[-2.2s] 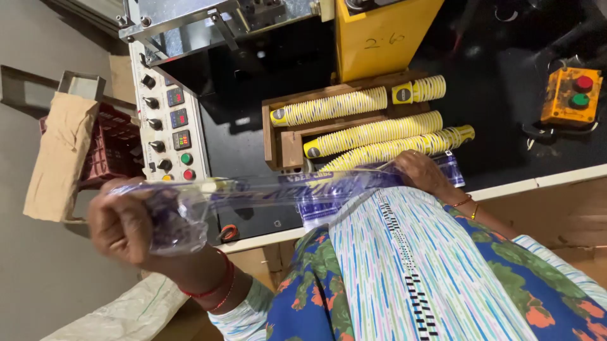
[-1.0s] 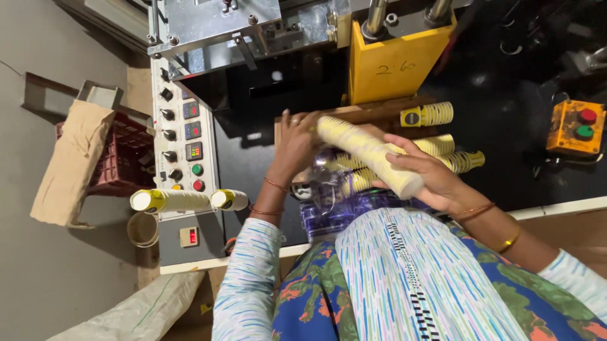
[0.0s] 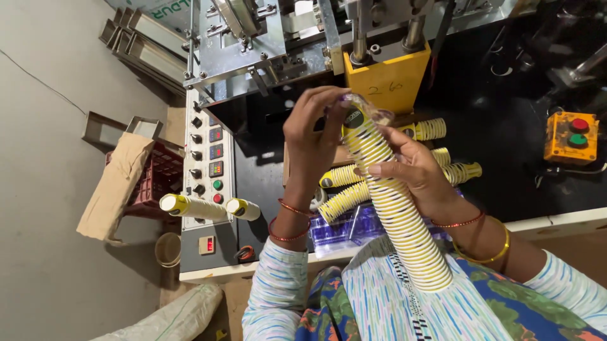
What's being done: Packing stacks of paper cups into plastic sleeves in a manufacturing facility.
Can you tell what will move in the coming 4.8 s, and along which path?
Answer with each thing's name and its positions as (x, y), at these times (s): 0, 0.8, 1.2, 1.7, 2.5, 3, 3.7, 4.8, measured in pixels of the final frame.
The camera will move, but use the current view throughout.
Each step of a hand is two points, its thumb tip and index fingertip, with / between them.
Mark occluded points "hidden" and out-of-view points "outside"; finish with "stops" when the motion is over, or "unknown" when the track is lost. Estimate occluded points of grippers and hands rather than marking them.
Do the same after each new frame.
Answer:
clear plastic sleeve with purple print: (365, 114) (372, 179) (359, 180) (419, 210) (487, 159) (384, 180) hidden hidden
long stack of yellow paper cups: (396, 197) (388, 209) (362, 184) (413, 207) (489, 162) (398, 187) hidden hidden
short stack of yellow paper cups: (423, 131) (423, 131) (423, 131) (423, 131) (423, 131) (423, 131) (423, 131) (366, 140)
left hand: (344, 100)/(342, 90) (398, 241)/(397, 232) (408, 197)/(401, 199) (423, 225)/(421, 170) (374, 172)/(377, 165) (386, 183)/(379, 170) (399, 232)/(393, 214) (278, 237)/(272, 234)
right hand: (374, 168)/(362, 132) (447, 278)/(416, 216) (417, 215)/(401, 184) (432, 208)/(435, 222) (388, 190)/(386, 179) (394, 175)/(400, 175) (419, 167)/(417, 154) (387, 144)/(392, 122)

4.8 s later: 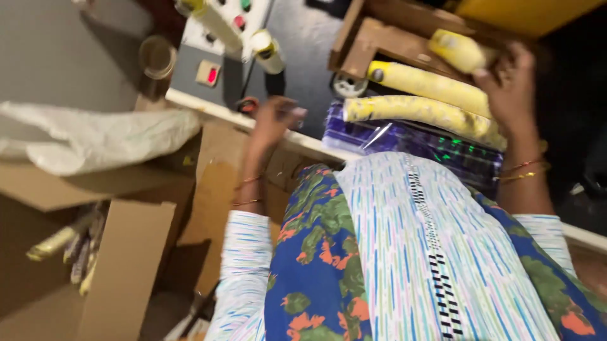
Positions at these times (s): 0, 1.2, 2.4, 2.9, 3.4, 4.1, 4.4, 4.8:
short stack of yellow paper cups: (460, 51) hidden (410, 26) stops
curved stack of yellow paper cups: (427, 114) (482, 18) outside hidden hidden (514, 158) (597, 217) (577, 226)
medium stack of yellow paper cups: hidden hidden hidden (561, 146) (477, 71) (548, 49) stops
left hand: (302, 112)/(295, 105) outside (516, 216)/(548, 165) (484, 183)/(522, 141) (449, 80)/(473, 51) (541, 103)/(553, 141) (531, 190)/(566, 197) (520, 200)/(548, 198)
right hand: (482, 71)/(508, 46) (440, 202)/(451, 133) outside unknown

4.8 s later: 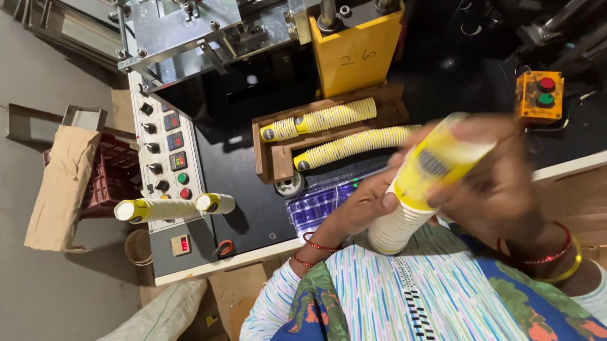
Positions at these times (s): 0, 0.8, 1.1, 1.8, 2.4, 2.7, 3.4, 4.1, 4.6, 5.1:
curved stack of yellow paper cups: (406, 208) (410, 207) (411, 207) (397, 221) (401, 214) (400, 209) (398, 206) (361, 166) (372, 151) (375, 170)
medium stack of yellow paper cups: (336, 116) (336, 116) (336, 116) (336, 116) (336, 116) (336, 116) (336, 116) (321, 121) (327, 113) (327, 113)
medium stack of yellow paper cups: (444, 156) (492, 128) (501, 118) (439, 165) (473, 146) (489, 136) (459, 73) (365, 108) (375, 92) (375, 92)
yellow paper cup: hidden hidden hidden hidden hidden hidden hidden hidden (394, 116) (409, 105)
left hand: (393, 201)/(425, 179) (391, 201)/(426, 192) (390, 201)/(425, 193) (388, 200)/(419, 197) (390, 202)/(419, 192) (386, 200)/(415, 192) (375, 208)/(401, 193) (361, 176)/(360, 149) (370, 164)/(367, 139) (362, 176)/(375, 143)
right hand: (431, 197)/(445, 135) (429, 201)/(464, 126) (467, 149)/(491, 98) (431, 183)/(446, 127) (444, 181)/(443, 131) (443, 187)/(435, 134) (448, 100)/(452, 62) (378, 120)/(365, 96) (405, 137)/(413, 83) (412, 126)/(421, 79)

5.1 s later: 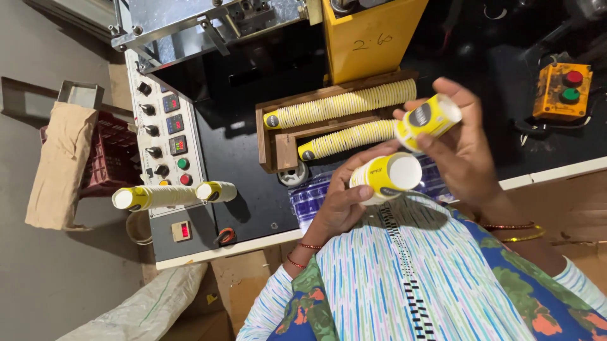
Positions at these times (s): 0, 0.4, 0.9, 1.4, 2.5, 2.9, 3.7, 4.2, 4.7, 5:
curved stack of yellow paper cups: (384, 178) (358, 182) (353, 181) (315, 179) (233, 267) (261, 227) (361, 185) (299, 206) (266, 250) (260, 243)
yellow paper cup: (432, 117) (464, 98) (452, 91) (427, 70) (397, 99) stops
yellow paper cup: hidden (390, 138) (386, 137) (328, 141) (194, 199) (203, 195) (203, 195) (203, 195) hidden hidden
yellow paper cup: hidden hidden hidden hidden hidden hidden hidden (307, 143) (185, 190) (197, 198)
few nested yellow paper cups: hidden hidden hidden hidden hidden hidden (409, 183) (339, 142) (198, 175) (220, 169)
left hand: (370, 186)/(385, 147) (340, 192)/(376, 155) (334, 191)/(370, 153) (295, 190)/(310, 163) (223, 287)/(226, 256) (252, 239)/(257, 203) (356, 201)/(350, 170) (298, 224)/(287, 192) (265, 263)/(256, 236) (257, 259)/(247, 231)
right hand: (428, 135)/(442, 82) (451, 117)/(480, 67) (432, 108)/(452, 72) (422, 86)/(425, 72) (199, 210)/(176, 193) (265, 224)/(244, 191) (404, 178)/(398, 142) (324, 143)/(312, 111) (192, 192)/(173, 171) (203, 174)/(197, 161)

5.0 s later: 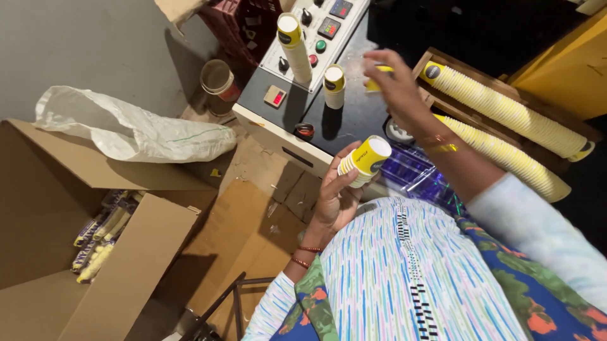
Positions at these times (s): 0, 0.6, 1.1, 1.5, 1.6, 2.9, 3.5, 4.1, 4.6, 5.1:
curved stack of yellow paper cups: (364, 161) (449, 158) (487, 174) (491, 178) (486, 180) (495, 183) (454, 168) (495, 220) (472, 196) (455, 192)
few nested yellow paper cups: (379, 79) (532, 146) (540, 178) (574, 184) (548, 186) (576, 191) (585, 181) (516, 175) (604, 181) (556, 168)
yellow paper cup: hidden hidden hidden hidden hidden hidden hidden hidden (503, 164) (479, 171)
left hand: (355, 170)/(358, 144) (433, 164)/(441, 140) (463, 179)/(471, 157) (481, 195)/(483, 157) (485, 199)/(487, 158) (487, 201)/(487, 162) (446, 161)/(455, 163) (487, 237)/(508, 194) (469, 209)/(481, 177) (454, 200)/(458, 177)
right hand: (366, 69)/(366, 56) (512, 155)/(560, 121) (519, 182)/(583, 158) (552, 190)/outside (526, 190)/(606, 161) (553, 192)/outside outside/(599, 170) (518, 172)/(534, 156) (566, 183)/outside (535, 172)/(559, 147)

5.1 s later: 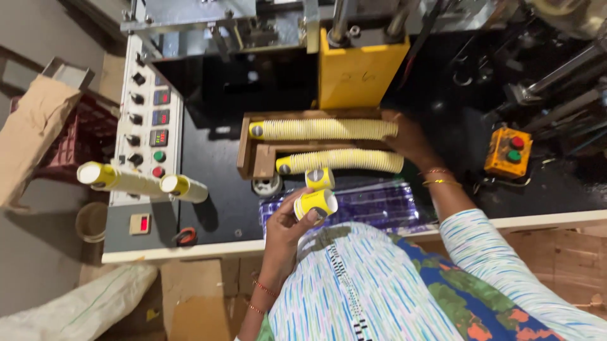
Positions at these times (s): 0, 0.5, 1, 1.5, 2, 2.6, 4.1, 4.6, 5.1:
curved stack of yellow paper cups: (315, 206) (313, 195) (312, 194) (316, 194) (327, 201) (323, 196) (216, 239) (312, 205) (418, 117)
yellow paper cup: (320, 178) (331, 170) (355, 150) (345, 185) (354, 194) (355, 194) (184, 166) (187, 176) (187, 176)
left hand: (316, 215)/(312, 191) (308, 200)/(312, 182) (318, 213)/(303, 174) (328, 215)/(307, 175) (332, 225)/(314, 190) (322, 201)/(315, 184) (202, 240)/(212, 231) (306, 212)/(286, 183) (358, 173)/(351, 162)
right hand: (382, 139)/(382, 112) (338, 193)/(322, 162) (352, 170)/(345, 147) (329, 206)/(319, 176) (336, 218)/(323, 191) (334, 214)/(325, 181) (176, 183)/(153, 163) (305, 216)/(292, 197) (426, 113)/(420, 116)

